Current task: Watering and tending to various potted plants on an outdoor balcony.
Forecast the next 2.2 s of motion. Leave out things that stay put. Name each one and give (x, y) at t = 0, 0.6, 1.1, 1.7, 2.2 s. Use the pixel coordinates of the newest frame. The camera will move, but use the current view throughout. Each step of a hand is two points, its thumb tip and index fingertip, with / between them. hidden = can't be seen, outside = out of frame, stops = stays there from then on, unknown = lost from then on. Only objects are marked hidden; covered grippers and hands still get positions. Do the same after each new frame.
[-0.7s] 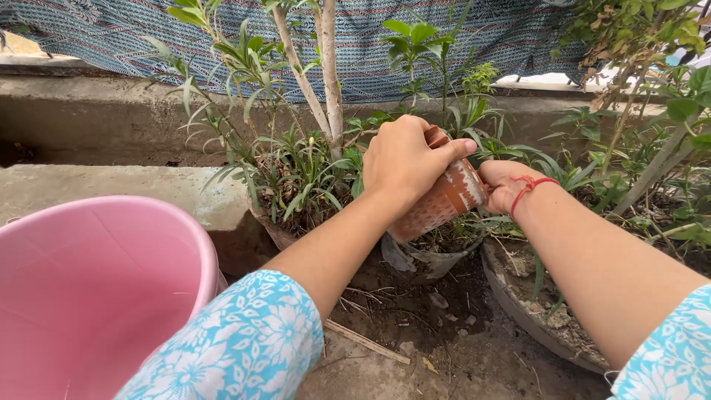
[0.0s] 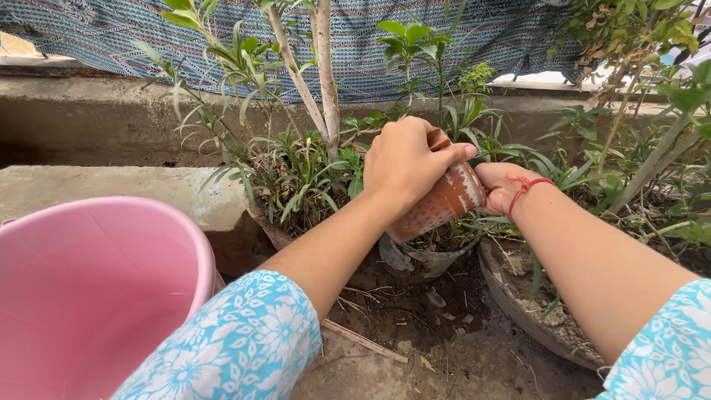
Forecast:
left hand: (475, 152)/(439, 157) (470, 159)/(437, 161) (460, 152)/(428, 160) (466, 153)/(435, 157) (461, 148)/(427, 146)

